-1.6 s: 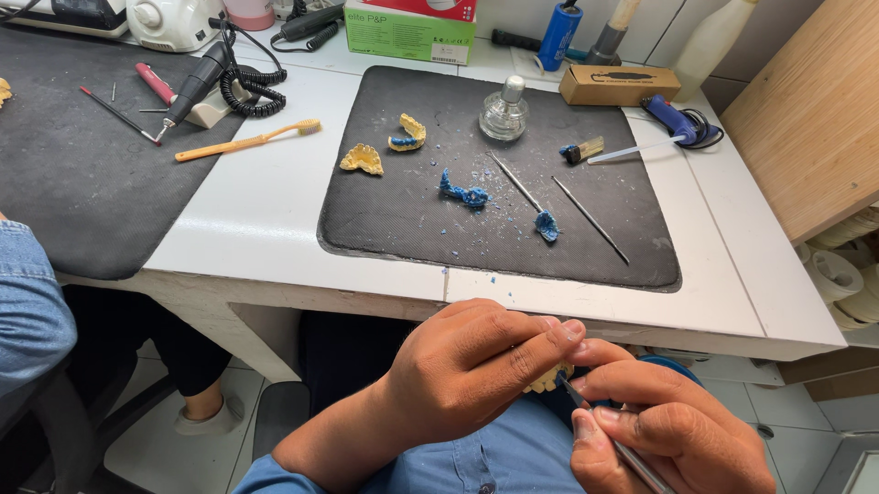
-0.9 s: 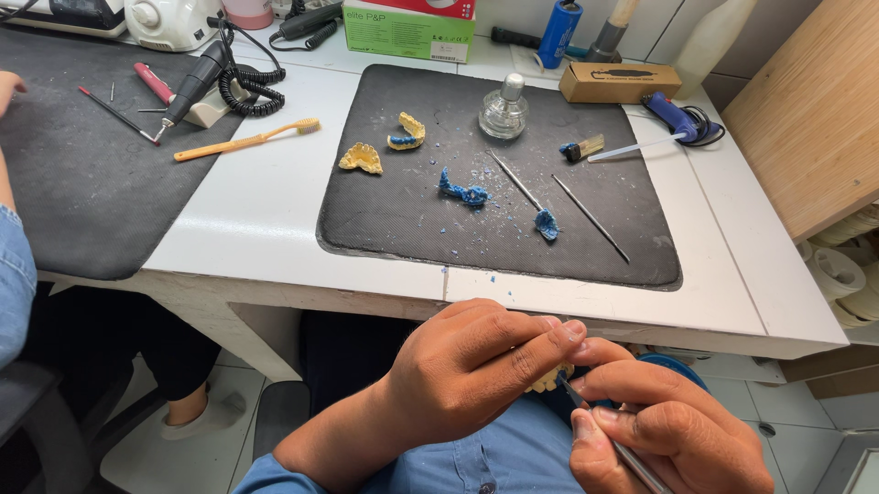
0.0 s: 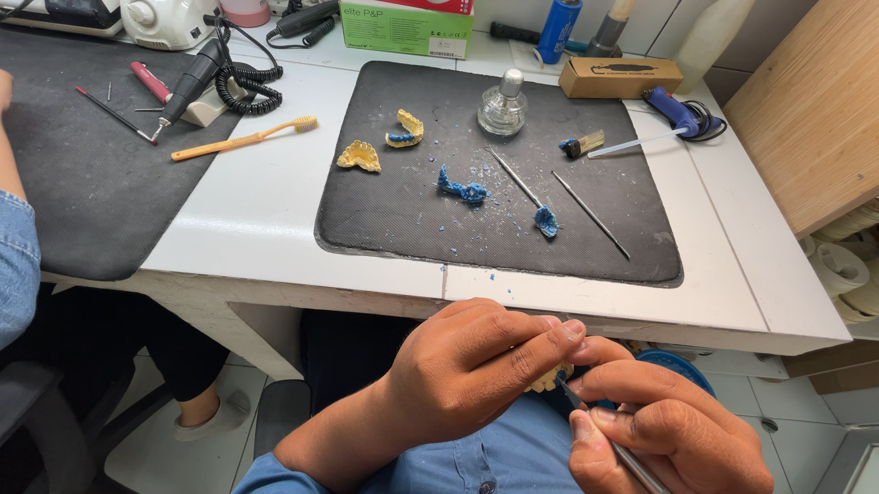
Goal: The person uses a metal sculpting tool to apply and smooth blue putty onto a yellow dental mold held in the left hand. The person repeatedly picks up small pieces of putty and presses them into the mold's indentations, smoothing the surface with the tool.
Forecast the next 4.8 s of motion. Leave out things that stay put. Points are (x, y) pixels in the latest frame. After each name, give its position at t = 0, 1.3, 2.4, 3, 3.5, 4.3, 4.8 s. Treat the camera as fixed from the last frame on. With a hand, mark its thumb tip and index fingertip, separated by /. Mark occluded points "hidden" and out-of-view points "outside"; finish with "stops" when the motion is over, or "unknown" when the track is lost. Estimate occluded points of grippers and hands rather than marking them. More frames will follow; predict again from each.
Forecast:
yellow dental mold with blue tooth: (545, 376) (546, 376) (548, 374) (543, 362) (542, 368) (486, 238) (499, 244)
thick-handled metal carving knife: (625, 454) (631, 457) (641, 457) (713, 445) (677, 287) (640, 243) (639, 249)
left hand: (551, 362)/(577, 334) (552, 361)/(579, 336) (548, 359)/(580, 336) (561, 373)/(577, 317) (569, 387)/(586, 341) (500, 242)/(495, 225) (507, 248)/(503, 225)
right hand: (574, 412)/(615, 440) (581, 409)/(611, 430) (585, 412)/(614, 428) (621, 398)/(630, 404) (613, 251)/(624, 241) (606, 221)/(590, 220) (606, 231)/(589, 223)

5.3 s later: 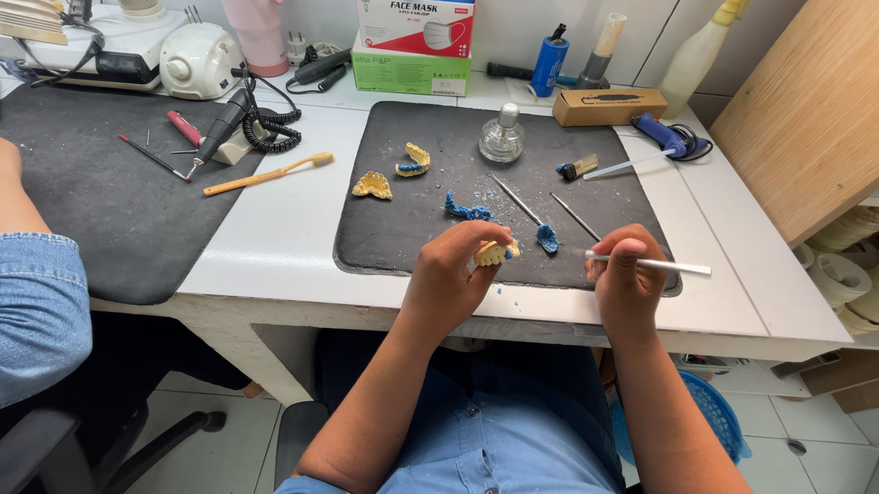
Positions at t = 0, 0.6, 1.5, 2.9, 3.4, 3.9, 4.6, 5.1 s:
yellow dental mold with blue tooth: (496, 252) (502, 263) (520, 309) (527, 353) (527, 358) (523, 345) (527, 355) (528, 357)
thick-handled metal carving knife: (648, 263) (612, 248) (695, 368) (609, 415) (633, 415) (630, 399) (613, 419) (611, 419)
left hand: (503, 257)/(504, 238) (504, 259)/(505, 251) (532, 310)/(518, 291) (559, 376)/(541, 331) (558, 378)/(535, 341) (561, 388)/(541, 325) (555, 380)/(545, 340) (551, 377)/(541, 340)
right hand: (632, 246)/(600, 251) (590, 238)/(595, 213) (698, 338)/(658, 319) (564, 388)/(587, 372) (583, 384)/(591, 398) (586, 389)/(605, 371) (570, 398)/(588, 389) (562, 392)/(584, 391)

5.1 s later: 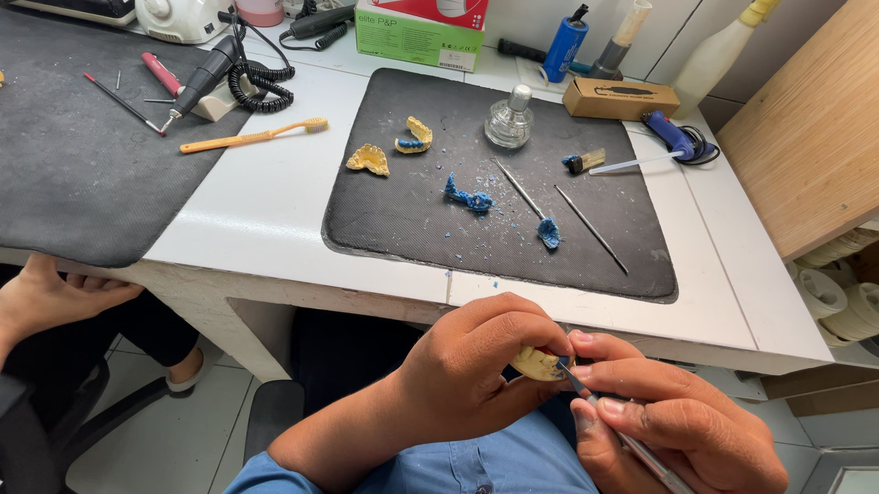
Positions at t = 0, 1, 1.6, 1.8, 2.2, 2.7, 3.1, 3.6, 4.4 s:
thick-handled metal carving knife: (632, 440) (627, 431) (624, 428) (626, 429) (628, 432) (645, 438) (637, 429) (636, 428) (770, 465)
left hand: (563, 387)/(559, 347) (562, 382)/(562, 346) (561, 381)/(563, 346) (563, 383)/(562, 344) (563, 383)/(563, 344) (574, 398)/(566, 354) (568, 390)/(564, 347) (563, 385)/(562, 344) (579, 399)/(562, 346)
right hand: (575, 404)/(604, 407) (575, 402)/(607, 411) (575, 397)/(609, 414) (576, 398)/(607, 415) (575, 399)/(608, 416) (584, 401)/(613, 405) (580, 393)/(606, 407) (580, 392)/(609, 407) (630, 388)/(657, 383)

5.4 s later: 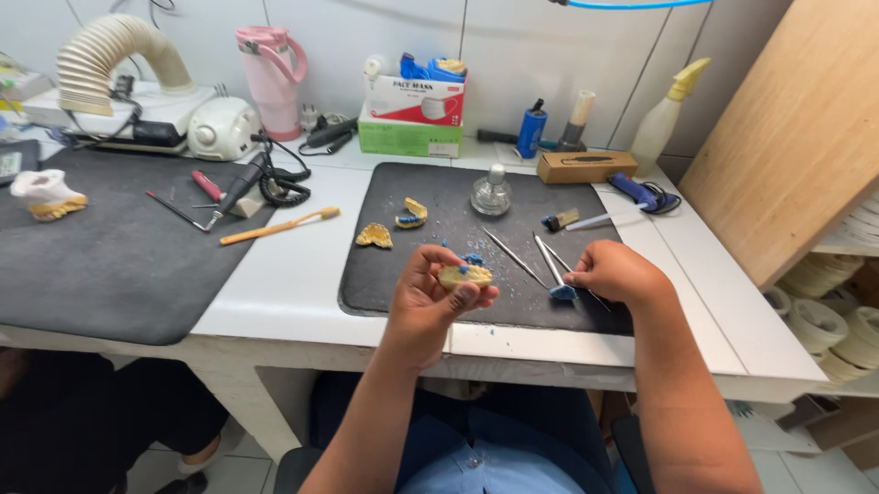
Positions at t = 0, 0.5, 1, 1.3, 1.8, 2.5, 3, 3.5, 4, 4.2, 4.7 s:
yellow dental mold with blue tooth: (466, 277) (501, 326) (502, 293) (496, 301) (502, 348) (500, 359) (502, 363) (510, 367) (511, 359) (511, 351) (516, 356)
thin double-ended metal sculpting tool: (571, 272) (590, 270) (620, 282) (605, 308) (619, 381) (563, 393) (564, 388) (581, 388) (609, 381) (596, 383) (596, 362)
left hand: (469, 283)/(461, 258) (489, 344)/(505, 312) (508, 306)/(509, 287) (503, 318)/(503, 291) (514, 382)/(507, 332) (525, 391)/(506, 348) (526, 394)/(509, 351) (535, 399)/(516, 353) (523, 392)/(509, 347) (516, 378)/(508, 337) (514, 375)/(521, 343)
right hand: (567, 278)/(585, 280) (593, 281)/(602, 272) (640, 264)/(606, 278) (587, 298)/(592, 295) (564, 370)/(588, 362) (545, 416)/(563, 402) (536, 417)/(559, 408) (535, 410)/(558, 406) (558, 401)/(584, 389) (561, 407)/(584, 395) (552, 357)/(570, 349)

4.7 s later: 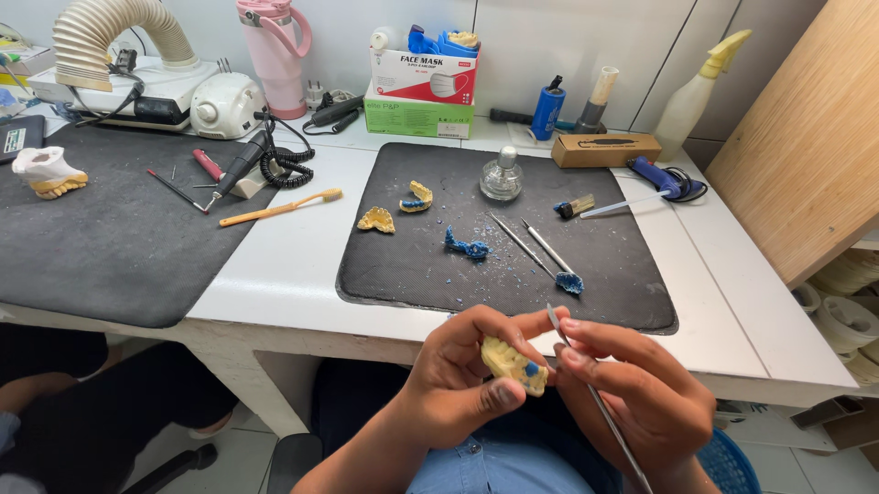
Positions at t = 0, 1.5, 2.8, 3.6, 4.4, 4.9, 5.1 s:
yellow dental mold with blue tooth: (514, 365) (507, 373) (510, 381) (509, 384) (510, 388) (506, 364) (501, 350)
thin double-ended metal sculpting tool: (597, 398) (578, 440) (579, 440) (573, 444) (567, 443) (660, 400) (656, 331)
left hand: (510, 387)/(520, 350) (522, 406)/(502, 361) (526, 411)/(502, 367) (532, 414)/(502, 374) (533, 413)/(500, 377) (515, 391)/(497, 344) (505, 374)/(498, 329)
right hand: (554, 364)/(573, 357) (541, 412)/(573, 425) (546, 418)/(585, 429) (538, 426)/(570, 432) (543, 418)/(572, 429) (624, 368)/(651, 355) (611, 286)/(629, 285)

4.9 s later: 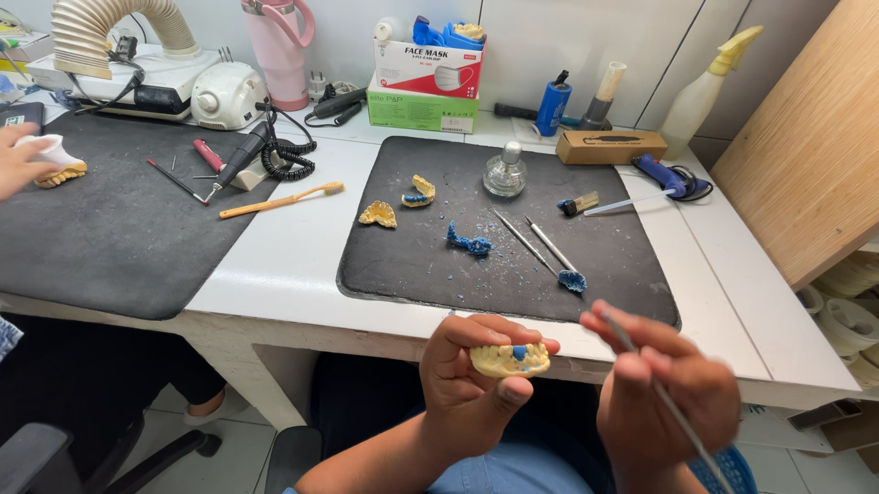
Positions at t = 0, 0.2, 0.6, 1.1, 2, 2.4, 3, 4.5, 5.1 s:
yellow dental mold with blue tooth: (510, 360) (505, 346) (505, 311) (496, 260) (516, 276) stops
thin double-ended metal sculpting tool: (665, 398) (660, 329) (628, 300) (634, 302) (602, 315) (604, 316) (608, 319) stops
left hand: (519, 387)/(501, 340) (508, 371)/(502, 324) (510, 329)/(506, 287) (506, 271)/(498, 247) (533, 293)/(522, 263) (535, 293)/(524, 265) (536, 291)/(525, 265) (531, 294)/(518, 269) (531, 294)/(518, 268)
right hand: (629, 366)/(656, 352) (616, 283)/(634, 281) (597, 271)/(589, 267) (605, 264)/(616, 262) (554, 292)/(568, 293) (553, 292)/(567, 294) stops

